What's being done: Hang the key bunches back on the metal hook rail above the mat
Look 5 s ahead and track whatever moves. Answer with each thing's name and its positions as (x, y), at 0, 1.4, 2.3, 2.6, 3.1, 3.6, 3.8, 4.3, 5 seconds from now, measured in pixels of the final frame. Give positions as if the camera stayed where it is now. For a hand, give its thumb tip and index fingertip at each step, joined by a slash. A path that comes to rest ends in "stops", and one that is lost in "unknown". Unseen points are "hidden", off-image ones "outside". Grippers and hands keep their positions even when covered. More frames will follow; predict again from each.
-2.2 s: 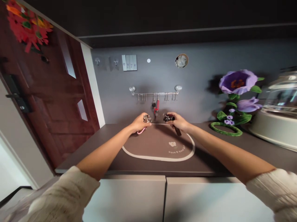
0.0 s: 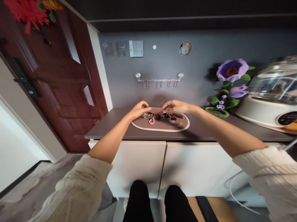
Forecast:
right hand: (165, 112)/(163, 110) (156, 105)/(157, 105) (154, 115)/(155, 117) (154, 115)/(155, 116) (154, 113)/(154, 113) (154, 109)/(153, 109) (152, 108)/(154, 109) (151, 108)/(153, 108) (152, 108)/(150, 103)

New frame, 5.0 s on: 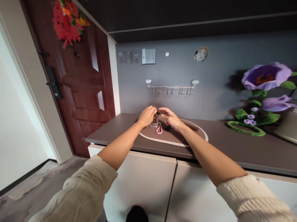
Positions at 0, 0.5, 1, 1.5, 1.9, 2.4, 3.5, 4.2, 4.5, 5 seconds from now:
key bunch with tan fob: (157, 117) (158, 117) (157, 116) (158, 116) (156, 110) hidden (154, 103) stops
left hand: (156, 111)/(157, 113) (156, 110)/(157, 113) (155, 109)/(155, 112) (154, 109)/(155, 112) (147, 103)/(149, 104) (144, 104)/(146, 105) (144, 106)/(146, 107) (153, 117)/(154, 118) (155, 122)/(156, 122) (154, 121)/(156, 123)
right hand: (161, 115)/(159, 110) (164, 119)/(161, 112) (160, 112)/(160, 112) (159, 111)/(159, 113) (155, 103)/(156, 106) unknown

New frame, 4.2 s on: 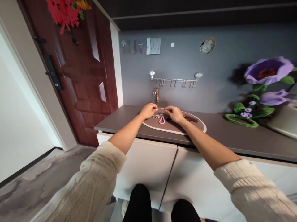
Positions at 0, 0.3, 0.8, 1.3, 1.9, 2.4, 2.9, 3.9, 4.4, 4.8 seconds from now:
key bunch with round silver tag: (158, 115) (158, 115) (159, 115) (159, 111) (159, 107) (160, 106) (161, 108) (162, 111) (160, 111) (159, 109)
left hand: (157, 109)/(158, 110) (158, 114)/(159, 114) (157, 113)/(158, 114) (156, 108)/(157, 109) (156, 104)/(158, 106) (157, 103)/(158, 105) (157, 104)/(158, 107) (160, 105)/(161, 107) (159, 104)/(160, 107) (157, 102)/(159, 104)
right hand: (165, 111)/(164, 110) (166, 112)/(163, 111) (166, 111)/(162, 110) (165, 111)/(162, 110) (161, 109)/(161, 110) (162, 108)/(162, 108) (166, 104)/(165, 106) (165, 106)/(163, 107) (162, 106)/(162, 108) (162, 104)/(162, 106)

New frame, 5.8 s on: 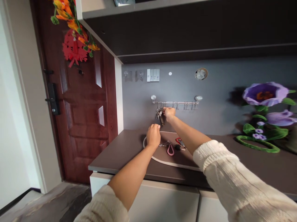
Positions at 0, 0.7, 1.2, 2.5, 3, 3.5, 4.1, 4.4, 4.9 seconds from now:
left hand: (158, 126)/(160, 128) (158, 126)/(159, 128) (160, 129)/(161, 131) (169, 144)/(169, 146) (165, 139)/(166, 142) (162, 134)/(163, 137) (163, 132)/(165, 134) (165, 132)/(166, 134) (166, 132)/(167, 134)
right hand: (163, 108)/(162, 108) (163, 110)/(162, 111) (168, 117)/(166, 117) (175, 139)/(172, 138) (175, 139)/(172, 138) (176, 139)/(172, 139) (172, 137)/(169, 136) (171, 137)/(169, 137) (174, 134)/(172, 137)

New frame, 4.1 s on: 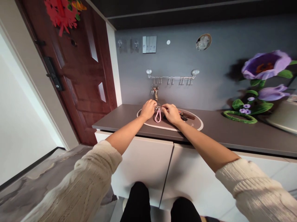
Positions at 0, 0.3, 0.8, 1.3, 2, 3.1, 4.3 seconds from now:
key bunch with pink loop: (158, 115) (158, 115) (160, 114) (163, 113) (167, 105) (161, 92) (161, 93)
right hand: (163, 108)/(160, 108) (161, 107)/(160, 108) (164, 105)/(163, 108) (165, 104)/(165, 108) (168, 96)/(168, 99) (163, 84)/(161, 85) (162, 86)/(161, 88)

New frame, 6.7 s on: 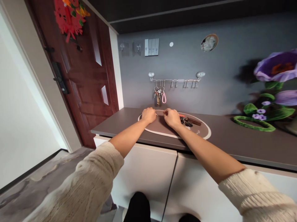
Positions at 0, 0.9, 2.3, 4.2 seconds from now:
small key on ring: (160, 115) (161, 111) (169, 105) (167, 93)
left hand: (155, 113)/(154, 114) (159, 108)/(159, 110) stops
right hand: (166, 114)/(163, 113) (162, 110)/(160, 111) (172, 101)/(169, 103) (167, 89)/(165, 91)

